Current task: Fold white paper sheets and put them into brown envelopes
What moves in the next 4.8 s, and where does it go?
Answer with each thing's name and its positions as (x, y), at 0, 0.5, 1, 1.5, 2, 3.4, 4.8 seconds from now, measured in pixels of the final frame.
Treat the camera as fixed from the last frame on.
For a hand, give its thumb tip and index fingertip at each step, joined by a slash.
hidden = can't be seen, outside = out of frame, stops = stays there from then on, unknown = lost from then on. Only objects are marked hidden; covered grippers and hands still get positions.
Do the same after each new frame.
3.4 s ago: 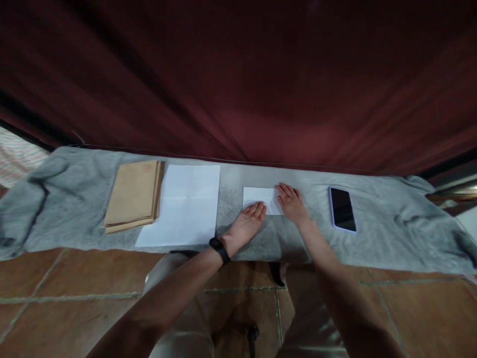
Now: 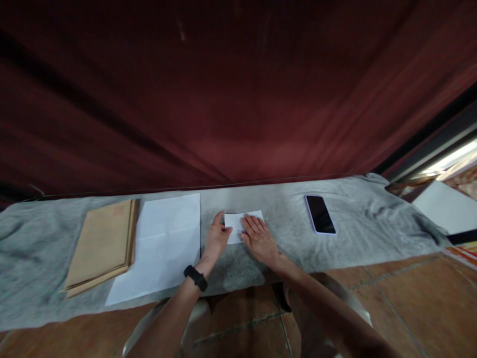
folded white paper: (244, 227) (244, 226) (244, 227) (244, 226) (244, 225) (240, 228) (243, 214)
left hand: (229, 228)/(223, 213) (242, 233)/(242, 219) (244, 240)/(239, 223) (235, 245)/(247, 236) (242, 234)/(246, 221) (238, 234)/(231, 218) (241, 227)/(240, 223)
right hand: (242, 236)/(241, 221) (246, 235)/(244, 220) (255, 233)/(255, 218) (259, 234)/(258, 220) (252, 232)/(247, 222) (248, 225)/(244, 213) (251, 217)/(251, 216)

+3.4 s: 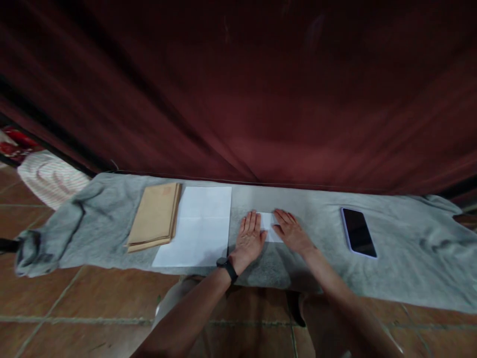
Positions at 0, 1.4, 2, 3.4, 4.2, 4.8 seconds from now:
folded white paper: (267, 227) (275, 213) (280, 209) (282, 224) (282, 227) (289, 231)
left hand: (264, 232)/(259, 215) (269, 226)/(268, 222) (269, 223)/(268, 229) (266, 231)/(263, 229) (271, 233)/(265, 233) (275, 240)/(270, 237)
right hand: (275, 226)/(272, 213) (282, 218)/(280, 217) (287, 212)/(286, 211) (265, 241)/(265, 223) (298, 231)/(301, 221) (300, 232)/(301, 230)

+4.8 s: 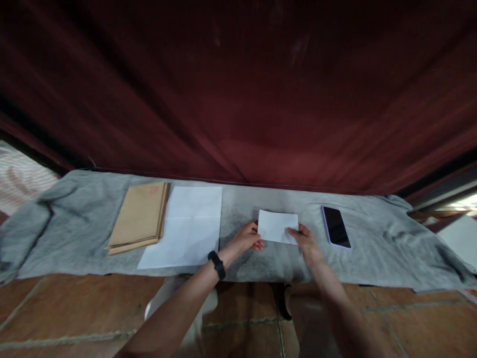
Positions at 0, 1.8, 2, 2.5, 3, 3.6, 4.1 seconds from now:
folded white paper: (278, 227) (292, 224) stops
brown envelope: (139, 213) (129, 219) (211, 207) (242, 211) (250, 216) (247, 228) (251, 230)
left hand: (265, 237)/(260, 234) (164, 227)/(158, 229) (244, 227)/(237, 231) (266, 235)/(260, 233) (269, 247)/(264, 237) (250, 247)/(259, 216) (252, 247)/(258, 215)
right hand: (287, 228)/(288, 226) (299, 221)/(301, 213) (281, 220)/(271, 216) (273, 223)/(268, 222) (278, 220)/(275, 221) (276, 228)/(273, 227) (294, 222)/(287, 223)

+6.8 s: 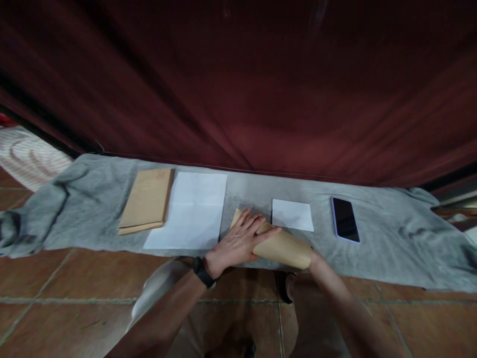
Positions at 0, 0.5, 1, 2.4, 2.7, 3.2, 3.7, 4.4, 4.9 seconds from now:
brown envelope: (273, 242) (254, 231) (249, 228) (235, 217) (235, 217) (236, 218) (235, 216) (241, 216) (243, 218)
left hand: (258, 252)/(278, 228) (244, 243)/(259, 217) (245, 241)/(260, 215) (235, 233)/(239, 201) (235, 233)/(240, 201) (236, 235)/(242, 201) (237, 231)/(242, 198) (244, 232)/(253, 204) (247, 227)/(262, 208)

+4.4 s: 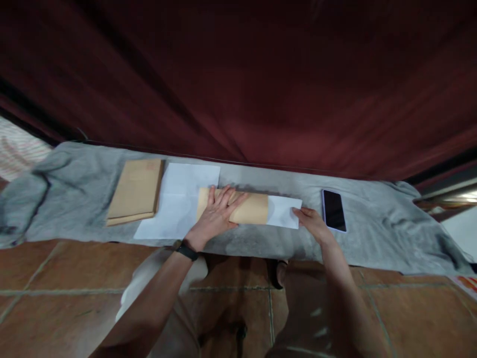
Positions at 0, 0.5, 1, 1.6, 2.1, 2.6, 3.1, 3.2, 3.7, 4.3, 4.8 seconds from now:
brown envelope: (233, 207) (235, 209) (234, 213) (239, 214) (239, 214) (241, 216) (244, 221) (241, 217) (239, 213) stops
left hand: (236, 223)/(245, 196) (238, 218)/(254, 199) (240, 219)/(255, 201) (244, 222)/(262, 205) (242, 225)/(261, 210) (248, 227)/(264, 211) (252, 230)/(271, 213) (252, 229)/(272, 213) (249, 230)/(274, 216) (241, 232)/(257, 204) (243, 235)/(254, 200)
right hand: (292, 211)/(291, 219) (290, 212)/(289, 215) (287, 213)/(288, 213) (275, 214)/(274, 213) (276, 215)/(276, 214) (276, 215)/(276, 214) (275, 215)/(274, 212) (273, 213)/(273, 209) (271, 215)/(269, 210) (272, 215)/(271, 216) (269, 212)/(268, 215)

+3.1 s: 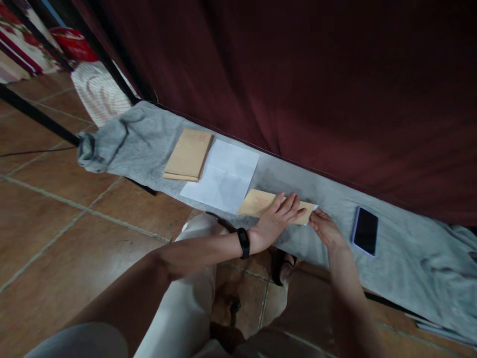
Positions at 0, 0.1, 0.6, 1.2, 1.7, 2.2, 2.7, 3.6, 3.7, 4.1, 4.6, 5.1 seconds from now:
folded white paper: (313, 212) (312, 209) (311, 209) (308, 209) (305, 209) (305, 208) (306, 211) (320, 200) (326, 200) (318, 198) hidden hidden
brown envelope: (277, 208) (275, 203) (274, 199) (269, 204) (268, 201) (271, 200) (276, 200) (293, 193) (297, 188) (292, 186) (293, 182) (295, 188)
left hand: (284, 218)/(305, 209) (284, 217)/(307, 209) (283, 217)/(310, 212) (270, 217)/(294, 197) (270, 221)/(289, 193) (268, 220)/(288, 191) (272, 220)/(293, 192) (287, 205)/(293, 188) (289, 199)/(286, 194) (294, 199)/(293, 201) (291, 196)/(290, 193) (289, 198)/(287, 191)
right hand: (306, 213)/(305, 210) (306, 210)/(305, 207) (305, 211)/(302, 206) (305, 211)/(302, 213) (301, 208)/(298, 211) (300, 209)/(297, 213) (303, 209)/(300, 217) (315, 204)/(310, 210) (322, 202)/(315, 208) (315, 201)/(307, 206) (308, 205)/(302, 209) (315, 211)/(311, 211)

